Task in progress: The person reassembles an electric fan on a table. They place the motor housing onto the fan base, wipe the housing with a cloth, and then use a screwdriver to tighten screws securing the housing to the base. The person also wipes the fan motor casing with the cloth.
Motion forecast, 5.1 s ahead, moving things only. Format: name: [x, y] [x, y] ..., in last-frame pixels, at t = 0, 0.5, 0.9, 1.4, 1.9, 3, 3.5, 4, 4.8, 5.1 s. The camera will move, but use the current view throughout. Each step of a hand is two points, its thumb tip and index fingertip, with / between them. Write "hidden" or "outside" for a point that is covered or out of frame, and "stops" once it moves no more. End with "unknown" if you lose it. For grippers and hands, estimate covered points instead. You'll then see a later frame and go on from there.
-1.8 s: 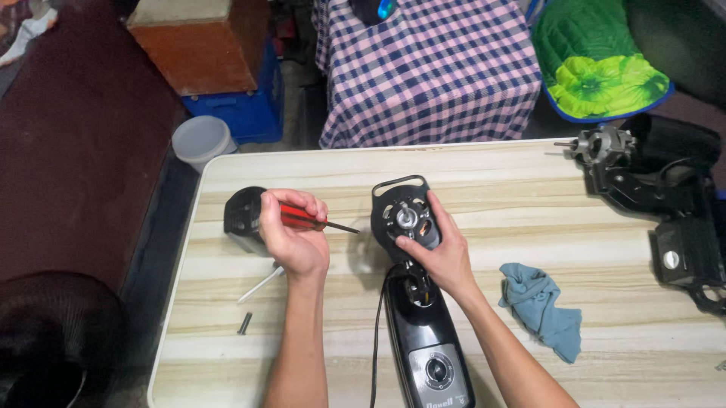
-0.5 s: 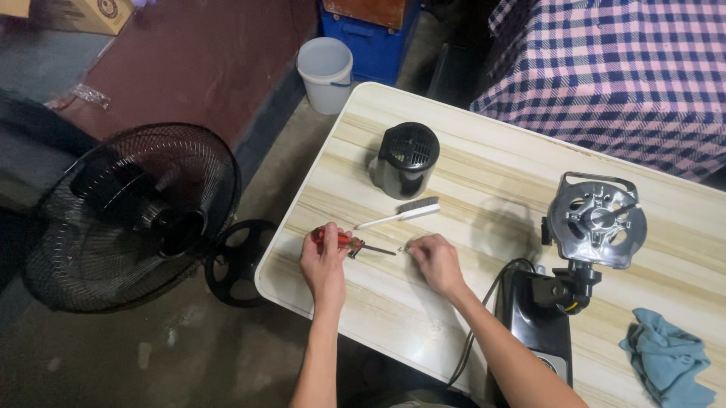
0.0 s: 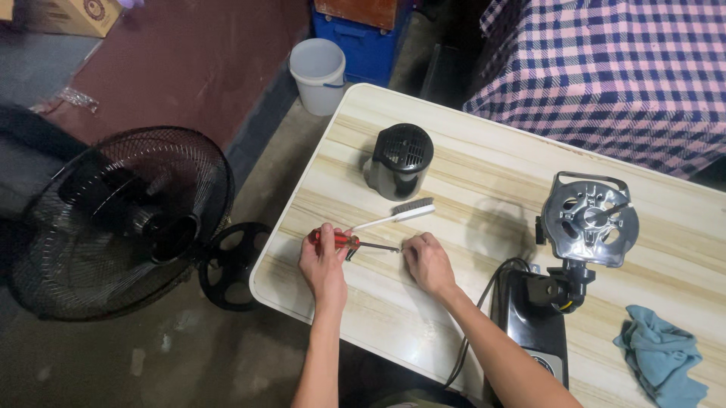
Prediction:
red-handled screwdriver: [351, 241] [348, 247] [350, 249] [350, 251] [357, 251] [362, 245] [408, 236] [458, 195] [623, 173] [655, 177]
black fan base with motor: [552, 290] [552, 290] [552, 290] [552, 290] [552, 290] [552, 290] [552, 290] [530, 303] [527, 297] [524, 299]
small silver screw: [402, 250] [396, 253] [396, 253] [398, 253] [409, 252] [418, 243] [464, 253] [543, 207] hidden hidden
left hand: [326, 228]/[332, 230] [324, 236]/[330, 238] [329, 236]/[335, 239] [322, 241]/[327, 242] [328, 241]/[333, 244] [328, 236]/[334, 237] [373, 220]/[383, 214] [424, 182]/[430, 179] [643, 158]/[626, 144] [679, 189]/[670, 163]
right hand: [406, 251]/[406, 246] [401, 255]/[399, 251] [402, 257]/[399, 253] [403, 256]/[402, 251] [416, 252]/[412, 247] [418, 249]/[417, 240] [460, 259]/[459, 248] [573, 251]/[603, 231] [592, 239]/[623, 214] [592, 239]/[619, 215]

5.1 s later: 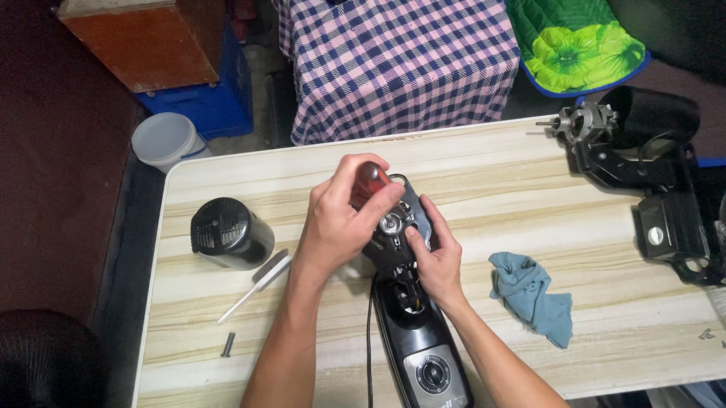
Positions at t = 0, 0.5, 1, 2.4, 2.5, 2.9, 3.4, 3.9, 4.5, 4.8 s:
red-handled screwdriver: [378, 186] [395, 193] [405, 186] [415, 192] [411, 188] [413, 186] [412, 183] [421, 186] [414, 180] [418, 185]
left hand: [398, 189]/[383, 168] [416, 200]/[411, 170] [406, 181]/[408, 151] [428, 195]/[417, 174] [412, 181]/[408, 159] [421, 185]/[416, 160] [412, 181]/[414, 155] [431, 191]/[426, 171] [418, 183]/[416, 161] [423, 183]/[421, 162]

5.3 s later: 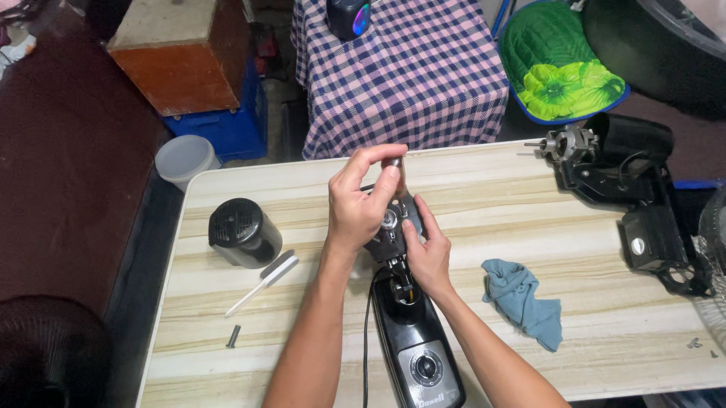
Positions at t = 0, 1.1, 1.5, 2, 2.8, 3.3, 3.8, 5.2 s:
red-handled screwdriver: [397, 172] hidden hidden [395, 182] [401, 173] [403, 192] [344, 200] [243, 316]
left hand: [396, 168]/[400, 149] [390, 166]/[398, 171] [380, 170]/[401, 177] [374, 169]/[399, 180] [377, 156]/[402, 169] [390, 159]/[394, 170] [292, 161]/[309, 174] [205, 295]/[215, 302]
right hand: [406, 223]/[417, 196] [408, 223]/[418, 197] [407, 222]/[419, 197] [405, 225]/[418, 200] [404, 226]/[417, 198] [406, 224]/[418, 198] [408, 225]/[415, 204] [317, 308]/[316, 305]

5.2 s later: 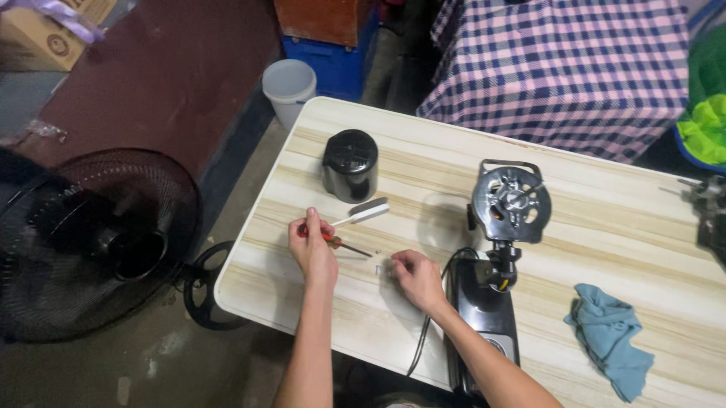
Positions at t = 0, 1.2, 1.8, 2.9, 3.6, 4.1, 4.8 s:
red-handled screwdriver: [335, 241] [353, 221] [403, 214] [515, 156] [553, 142] [551, 149] [553, 159]
small silver screw: [378, 252] [411, 234] [457, 231] hidden hidden hidden hidden
left hand: [310, 210]/[314, 220] [308, 189]/[317, 199] [360, 179]/[367, 180] [550, 162]/[534, 136] [550, 145]/[555, 126] [545, 148]/[555, 132] [562, 163]/[559, 140]
right hand: [396, 261]/[394, 259] [422, 241]/[417, 234] [467, 236]/[461, 226] [481, 224]/[522, 187] stops

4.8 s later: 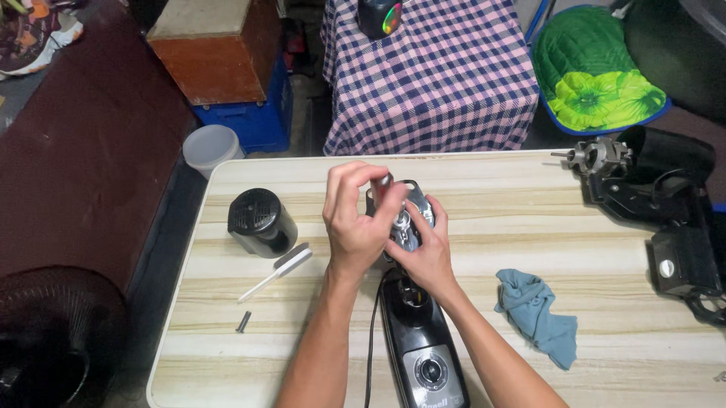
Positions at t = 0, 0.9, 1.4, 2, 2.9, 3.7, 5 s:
red-handled screwdriver: [382, 185] [378, 189] [376, 186] [366, 189] [362, 185] [367, 190] hidden
left hand: [393, 185]/[379, 168] [387, 182]/[378, 166] [380, 183]/[372, 163] [377, 186]/[369, 169] [370, 187]/[360, 165] [383, 186]/[369, 169] [367, 184]/[381, 194]
right hand: [385, 243]/[408, 201] [384, 242]/[408, 200] [385, 242]/[409, 201] [384, 244]/[407, 202] [384, 243]/[406, 202] [383, 244]/[407, 201] [381, 258]/[406, 201]

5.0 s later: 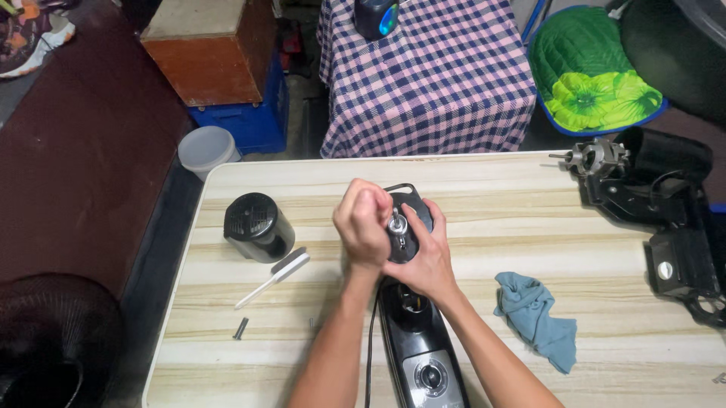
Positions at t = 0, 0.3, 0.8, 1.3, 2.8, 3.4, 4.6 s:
red-handled screwdriver: hidden [371, 193] hidden hidden [376, 184] hidden [309, 271]
left hand: [368, 190]/[381, 200] [357, 187]/[371, 190] [343, 179]/[365, 188] [345, 177]/[364, 188] [359, 170]/[380, 185] [359, 182]/[369, 197] [294, 281]/[289, 277]
right hand: [381, 263]/[406, 206] [377, 262]/[405, 204] [374, 263]/[402, 203] [378, 264]/[403, 203] [380, 261]/[408, 205] [381, 261]/[409, 204] [383, 260]/[429, 214]

